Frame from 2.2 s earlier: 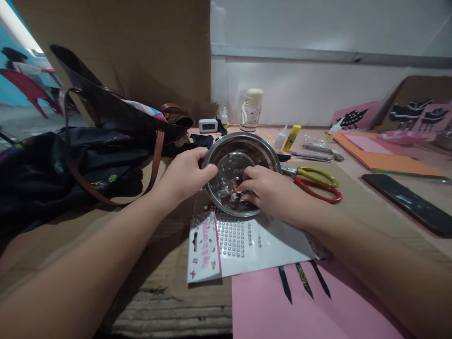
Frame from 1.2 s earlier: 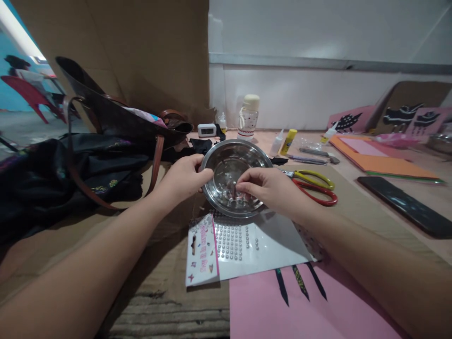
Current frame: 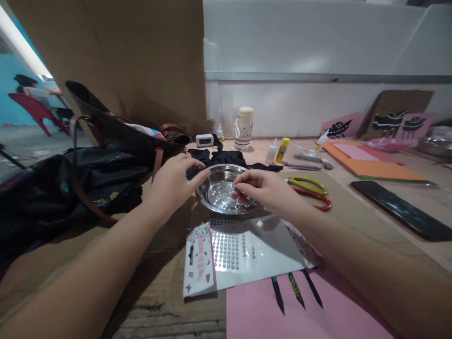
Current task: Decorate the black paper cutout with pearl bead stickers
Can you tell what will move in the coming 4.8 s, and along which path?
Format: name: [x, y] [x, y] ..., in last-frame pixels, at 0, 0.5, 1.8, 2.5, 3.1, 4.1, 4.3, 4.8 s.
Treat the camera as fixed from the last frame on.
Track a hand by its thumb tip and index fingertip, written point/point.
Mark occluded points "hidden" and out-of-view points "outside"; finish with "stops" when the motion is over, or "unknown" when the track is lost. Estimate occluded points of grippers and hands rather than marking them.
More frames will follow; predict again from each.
left hand: [211, 172]/[206, 171] [231, 189]/[229, 188] [227, 185]/[225, 189] [231, 190]/[231, 189] [227, 185]/[227, 187] [236, 193]/[235, 192] [235, 190]/[235, 193] [232, 190]/[235, 193]

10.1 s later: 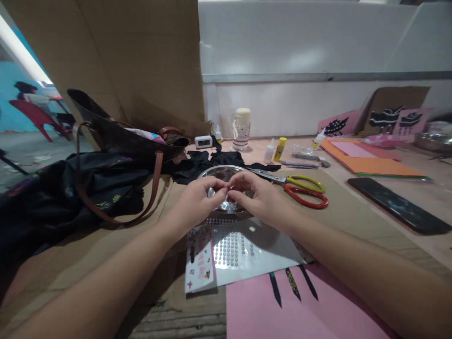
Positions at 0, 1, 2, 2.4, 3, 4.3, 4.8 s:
stainless steel bowl: [227, 190] [227, 190] [236, 196] [236, 196] [238, 196] [235, 195] [232, 187]
small pearl bead sticker: hidden hidden hidden hidden hidden [226, 220] [251, 230]
left hand: [227, 190]/[230, 193] [227, 187]/[230, 190] [206, 186]/[219, 156] [206, 186]/[222, 158] [207, 186]/[224, 160] [201, 187]/[211, 165] [210, 175]/[204, 170]
right hand: [229, 194]/[231, 189] [233, 194]/[229, 189] [237, 196]/[228, 198] [237, 203]/[229, 204] [232, 210]/[220, 212] [230, 220]/[228, 224] [254, 231]/[254, 236]

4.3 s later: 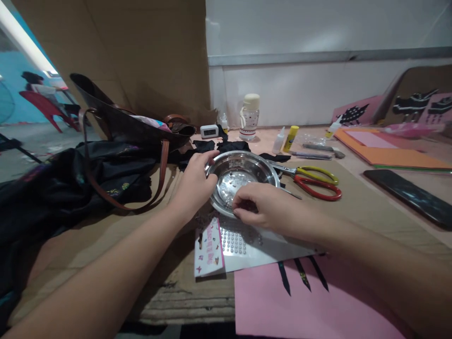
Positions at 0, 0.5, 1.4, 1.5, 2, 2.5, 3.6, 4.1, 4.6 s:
small pearl bead sticker: [234, 209] [260, 219] [257, 229] stops
left hand: [208, 176]/[218, 153] [217, 164]/[211, 158] [235, 228]/[240, 225] [236, 229]/[242, 226] stops
right hand: [237, 210]/[235, 213] [262, 221]/[262, 225] [264, 231]/[260, 231] [263, 231]/[259, 232] [267, 231]/[263, 236] [268, 232]/[263, 238] [260, 230]/[256, 234] stops

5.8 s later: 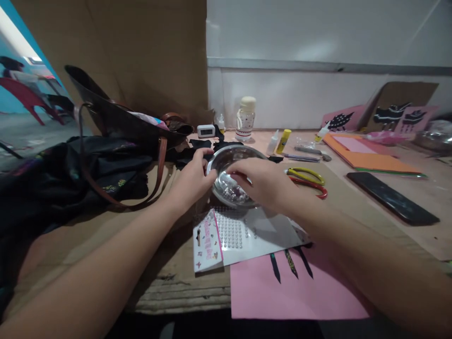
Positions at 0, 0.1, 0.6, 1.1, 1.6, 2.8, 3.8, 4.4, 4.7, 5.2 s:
stainless steel bowl: [239, 176] [243, 184] [246, 185] [244, 184] [236, 183] [243, 186] [244, 186] [242, 186] stops
left hand: [215, 172]/[212, 154] [217, 170]/[217, 149] [220, 171]/[221, 152] [218, 172]/[218, 154] [211, 177]/[210, 161] [216, 173]/[221, 149] [217, 174]/[222, 152] [214, 174]/[218, 156] stops
right hand: [236, 174]/[228, 176] [242, 178]/[232, 177] [234, 191]/[226, 190] [235, 187]/[231, 188] [240, 185]/[233, 185] [238, 184]/[235, 188] [241, 202]/[239, 202] [238, 181]/[238, 183] [240, 184]/[235, 183] [240, 187]/[232, 183]

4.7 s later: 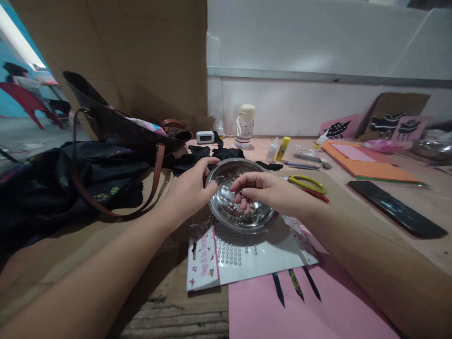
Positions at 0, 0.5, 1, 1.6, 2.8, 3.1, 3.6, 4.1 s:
left hand: [213, 182]/[218, 163] [212, 183]/[216, 165] [227, 182]/[225, 179] [231, 189]/[233, 190] [235, 185]/[235, 187] [237, 186]/[236, 187] [237, 187]/[237, 189] [233, 187]/[235, 189]
right hand: [240, 193]/[234, 192] [240, 196]/[231, 192] [238, 190]/[237, 182] [236, 190]/[235, 185] [239, 183]/[238, 185] stops

